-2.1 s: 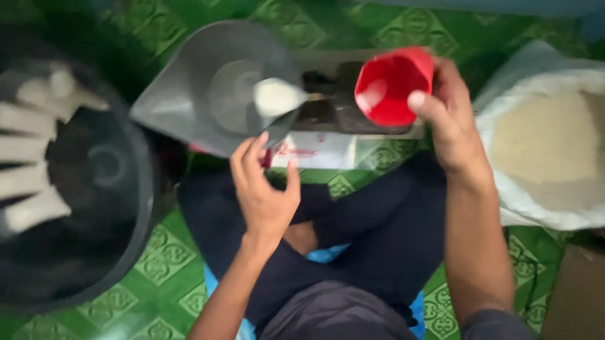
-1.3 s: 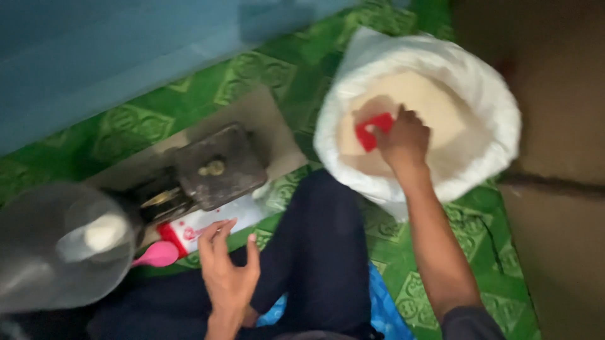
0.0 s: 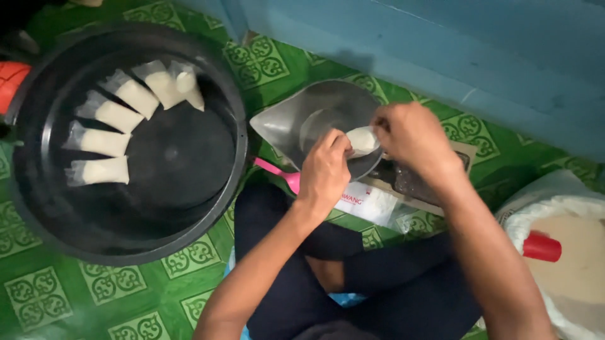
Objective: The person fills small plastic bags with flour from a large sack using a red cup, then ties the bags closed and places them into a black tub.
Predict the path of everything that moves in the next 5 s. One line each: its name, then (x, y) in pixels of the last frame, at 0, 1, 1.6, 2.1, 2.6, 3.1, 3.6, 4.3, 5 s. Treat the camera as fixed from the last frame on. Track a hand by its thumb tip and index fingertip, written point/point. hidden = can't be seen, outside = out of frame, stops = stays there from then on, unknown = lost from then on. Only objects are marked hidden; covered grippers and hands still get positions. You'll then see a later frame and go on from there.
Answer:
small clear plastic bag of flour: (362, 142) (200, 113) (211, 97) (209, 95) (214, 99) stops
small clear plastic bag of flour: (188, 86) (188, 86) (188, 86) (188, 86) (185, 83) (187, 79) (191, 79) (201, 89) (201, 89)
left hand: (344, 151)/(348, 155) (203, 123)/(203, 128) (229, 99)/(230, 98) (211, 106)/(199, 95) (187, 94)/(170, 78) (197, 103)/(199, 99) (209, 101)/(204, 82) (363, 257)/(363, 254) (390, 252)/(393, 237)
right hand: (375, 131)/(376, 126) (200, 103)/(196, 100) (211, 85)/(214, 85) (219, 79)/(210, 81) (253, 170)/(258, 158) (342, 240)/(339, 233) (367, 223)/(368, 221) (405, 216)/(413, 213) (473, 259)/(470, 248)

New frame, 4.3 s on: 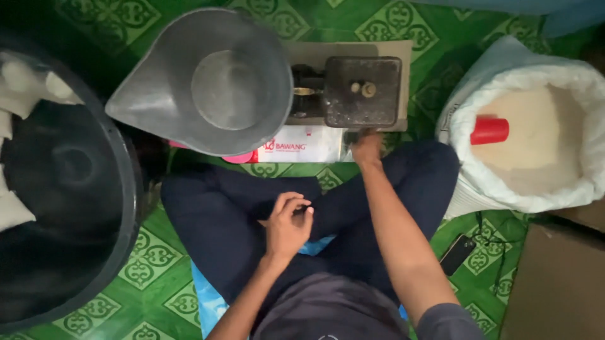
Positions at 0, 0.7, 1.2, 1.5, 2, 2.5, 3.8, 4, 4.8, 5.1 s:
red plastic cup: (489, 130) (489, 130) (489, 130) (489, 130) (489, 130) (478, 127) (572, 155) (581, 156) (592, 135) (589, 142)
small clear plastic bag: hidden (375, 211) (375, 196) (361, 189) (420, 167) (482, 150) (522, 144) (528, 150) (522, 143) (520, 140)
left hand: (309, 209)/(308, 206) (328, 200)/(327, 183) (344, 201)/(344, 193) (373, 203)/(365, 191) (424, 182)/(440, 178) (477, 150)/(485, 140) (504, 141)/(504, 133) (518, 140)/(520, 133) (536, 144)/(538, 127) (518, 139)/(521, 119)
right hand: (356, 138)/(364, 131) (410, 180)/(405, 170) (411, 177)/(410, 171) (361, 227)/(381, 195) (450, 180)/(451, 176) (461, 139)/(495, 131) (577, 158)/(587, 159) (575, 156)/(596, 161) (555, 129)/outside (571, 138)/outside

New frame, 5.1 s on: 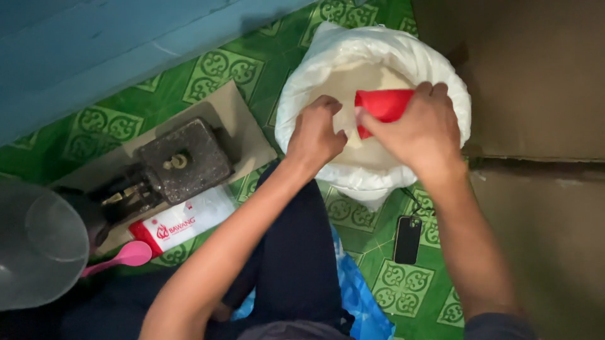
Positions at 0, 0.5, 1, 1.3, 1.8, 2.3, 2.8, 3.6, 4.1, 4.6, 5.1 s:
red plastic cup: (383, 110) (347, 120) (379, 121) (392, 108) (388, 98) (380, 95) (352, 124) (393, 101) (385, 94) (389, 98) (366, 130)
small clear plastic bag: (348, 127) (330, 119) (338, 116) (352, 119) (355, 122) (350, 122) (339, 114) (354, 116) (352, 116) (353, 118) (352, 111)
left hand: (342, 129)/(340, 107) (326, 130)/(325, 105) (334, 126)/(334, 99) (349, 126)/(346, 98) (354, 126)/(352, 97) (350, 127)/(347, 99) (336, 125)/(337, 99) (348, 122)/(346, 95) (352, 121)/(351, 94) stops
right hand: (358, 118)/(417, 101) (339, 139)/(357, 107) (368, 124)/(388, 122) (369, 116)/(404, 109) (359, 107)/(419, 90) (355, 107)/(415, 85) (342, 144)/(364, 110) (371, 112)/(416, 97) (357, 104)/(414, 87) (366, 106)/(420, 96) (377, 110)/(398, 108)

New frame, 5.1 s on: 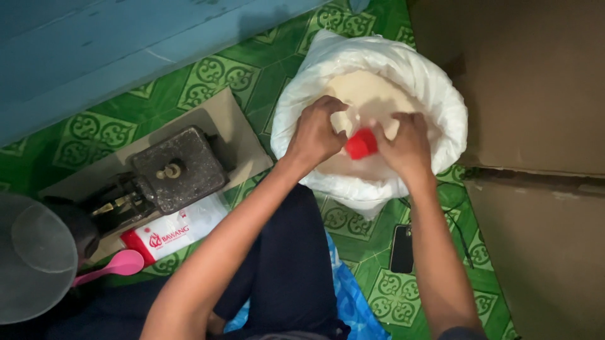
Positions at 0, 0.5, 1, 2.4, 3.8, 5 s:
red plastic cup: (361, 144) (361, 144) (361, 144) (380, 98) (353, 138) (353, 138)
small clear plastic bag: (348, 121) (348, 119) (352, 114) (350, 128) (344, 110) (154, 191)
left hand: (343, 133)/(347, 107) (333, 124)/(337, 114) (336, 116)/(342, 99) (347, 129)/(343, 101) (332, 117)/(339, 104) (135, 193)/(140, 181)
right hand: (373, 121)/(393, 118) (372, 110)/(374, 113) (369, 117)/(366, 115) (363, 129)/(406, 69) (362, 109)/(366, 113) (96, 202)/(117, 208)

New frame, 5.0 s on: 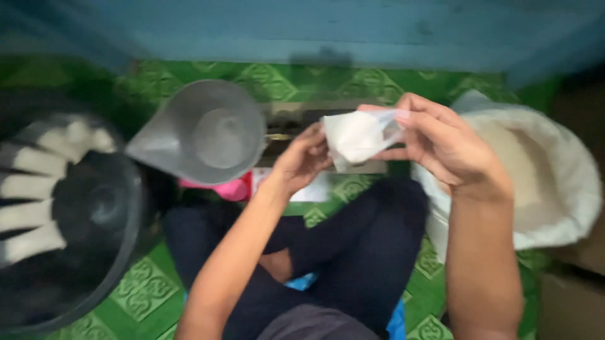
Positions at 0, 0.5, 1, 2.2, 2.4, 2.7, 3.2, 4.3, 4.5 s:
small clear plastic bag: (359, 136) (231, 133) (247, 132) (248, 135) stops
left hand: (325, 133)/(329, 126) (225, 122)/(200, 100) (226, 124)/(220, 99) (230, 130)/(213, 101) (226, 137)/(208, 107) (228, 161)/(210, 131) (248, 202)/(238, 185) (257, 202)/(245, 182) (258, 203)/(245, 184)
right hand: (399, 115)/(406, 126) (247, 114)/(251, 118) (259, 126)/(270, 129) (252, 120)/(249, 104) (257, 119)/(257, 109) (281, 134)/(283, 122) (411, 169)/(420, 160) (380, 193)/(388, 186) (381, 192)/(388, 186)

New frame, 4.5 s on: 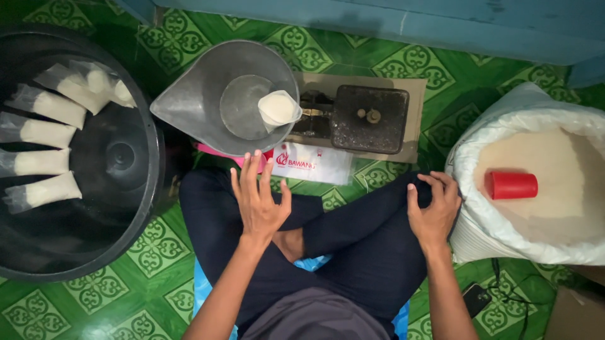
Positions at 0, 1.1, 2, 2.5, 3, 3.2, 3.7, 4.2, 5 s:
red plastic cup: (512, 185) (512, 185) (512, 185) (504, 180) (517, 188) (521, 187) (505, 179) (530, 175) (309, 86)
left hand: (282, 181)/(272, 159) (323, 213)/(324, 194) (320, 215)/(321, 196) (342, 214)/(343, 196) (345, 212)/(345, 193) (342, 212)/(343, 193) (337, 212)/(336, 192) (334, 211)/(332, 192) (282, 236)/(277, 216)
right hand: (411, 184)/(420, 179) (413, 185)/(420, 179) (409, 188)/(418, 179) (479, 186)/(529, 182) (523, 193)/(524, 190) (534, 196)/(532, 194) (507, 185)/(513, 183) (550, 183)/(548, 178) (304, 125)/(329, 60)

